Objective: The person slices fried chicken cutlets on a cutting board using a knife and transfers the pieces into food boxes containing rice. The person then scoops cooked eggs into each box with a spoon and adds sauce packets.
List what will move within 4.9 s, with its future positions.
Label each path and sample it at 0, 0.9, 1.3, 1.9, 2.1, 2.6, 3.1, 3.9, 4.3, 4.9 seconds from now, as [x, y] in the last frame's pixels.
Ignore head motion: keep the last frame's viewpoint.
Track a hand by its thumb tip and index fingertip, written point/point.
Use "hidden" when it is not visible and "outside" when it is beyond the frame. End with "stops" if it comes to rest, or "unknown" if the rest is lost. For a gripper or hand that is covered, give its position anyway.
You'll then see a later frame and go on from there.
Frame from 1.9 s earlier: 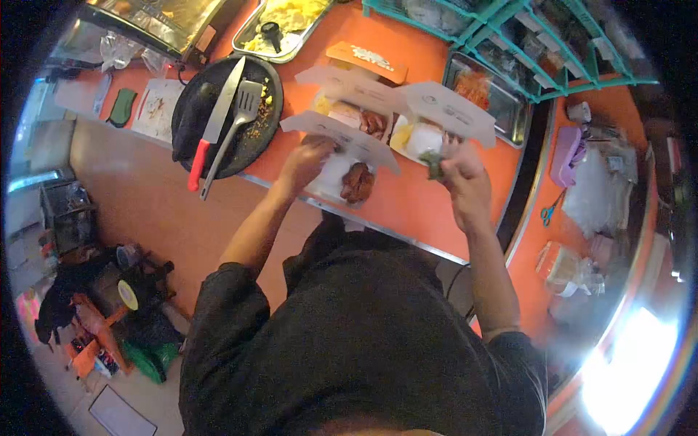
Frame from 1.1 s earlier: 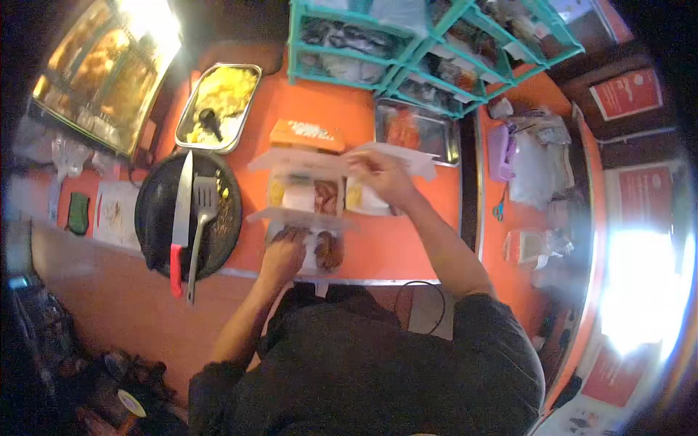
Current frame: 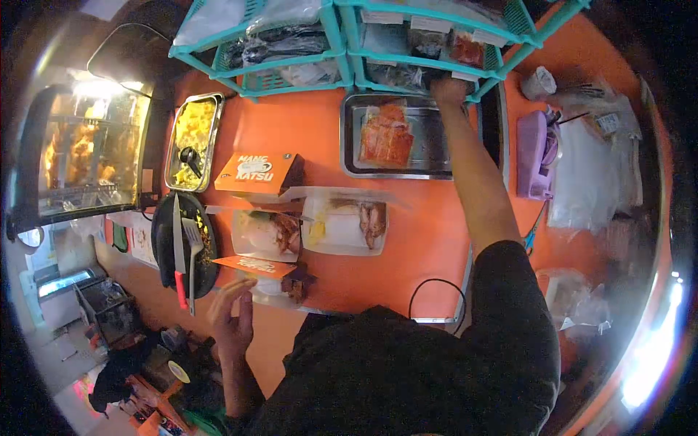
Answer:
orange takeaway food box: [260, 178] [260, 178] [266, 175] [264, 170] [264, 169] [265, 168] [265, 166] [253, 164] [243, 168] [243, 168]
green sauce packet: hidden [352, 275] [347, 241] [342, 204] stops
green sauce packet: hidden hidden hidden hidden hidden [466, 133] [274, 157] hidden hidden hidden
left hand: [243, 292]/[246, 285] [250, 222]/[245, 205] [236, 183]/[247, 158] [249, 127]/[249, 120] [248, 142]/[247, 133] [249, 126]/[248, 119] [231, 126]/[229, 125] [201, 144]/[201, 136] [181, 343]/[180, 338] [132, 333]/[133, 329]
right hand: [434, 77]/[445, 70] [366, 264]/[364, 247] [338, 216]/[339, 207] [443, 75]/[447, 70] [446, 85]/[450, 81] [471, 140]/[463, 127] [262, 171]/[270, 156] [246, 165]/[247, 159] [250, 162]/[253, 154] [91, 281]/[86, 271]

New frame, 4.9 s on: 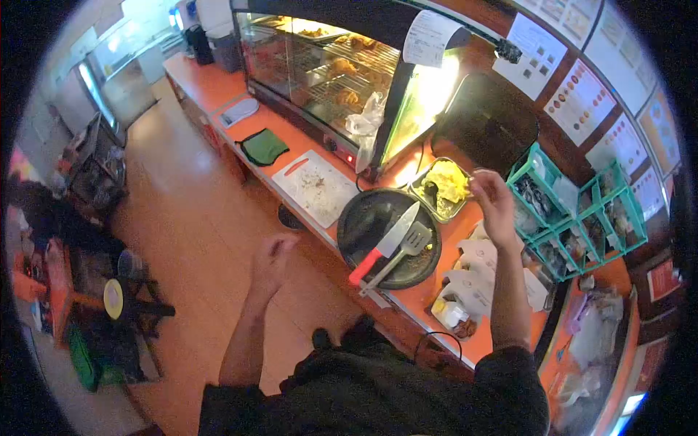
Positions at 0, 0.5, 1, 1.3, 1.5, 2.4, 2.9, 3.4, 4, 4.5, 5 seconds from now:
left hand: [288, 245]/[291, 242] [302, 206]/[305, 206] [290, 193]/[293, 195] [321, 205]/[325, 208] [366, 261]/[370, 264] [433, 313]/[431, 311] [418, 296]/[410, 302] [412, 299]/[406, 304] [422, 295]/[421, 301] [368, 122]/[355, 108] [368, 113]/[361, 110]
right hand: [477, 186]/[479, 175] [421, 73]/[432, 70] [435, 112]/[443, 106] [434, 263]/[434, 261] [413, 382]/[411, 381] [500, 359]/[498, 359] [513, 323]/[516, 320] [511, 324]/[513, 323] [519, 327]/[518, 326] [557, 276]/[555, 277] [513, 239]/[511, 242]

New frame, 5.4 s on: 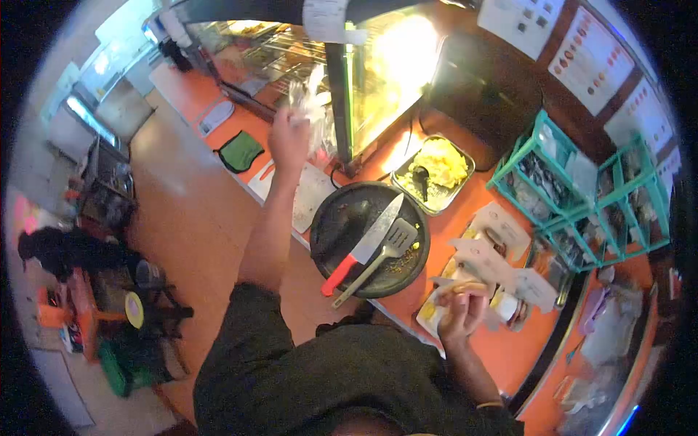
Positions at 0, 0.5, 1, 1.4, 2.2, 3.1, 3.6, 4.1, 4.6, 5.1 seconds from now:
clear plastic glove: [308, 104] [424, 247] [510, 343] [540, 332] [482, 290] [503, 300] [542, 329] [536, 334] [516, 298] [477, 335]
slice of fried chicken: hidden hidden hidden hidden [472, 292] [489, 297] [533, 320] [522, 325] hidden hidden
left hand: [305, 122]/[297, 116] [439, 290]/[438, 284] [507, 374]/[507, 369] [495, 377]/[492, 374] [423, 360]/[420, 361] [414, 359]/[411, 360] [448, 348]/[447, 347] [446, 350]/[445, 349] [435, 353]/[434, 352] [434, 357]/[432, 356]
right hand: [459, 293]/[456, 289] [442, 269]/[431, 258] [536, 334]/[516, 315] [547, 317]/[542, 313] [479, 295]/[476, 292] [495, 300]/[494, 292] [538, 321]/[532, 318] [531, 324]/[520, 323] [508, 297]/[507, 291] [462, 338]/[457, 335]

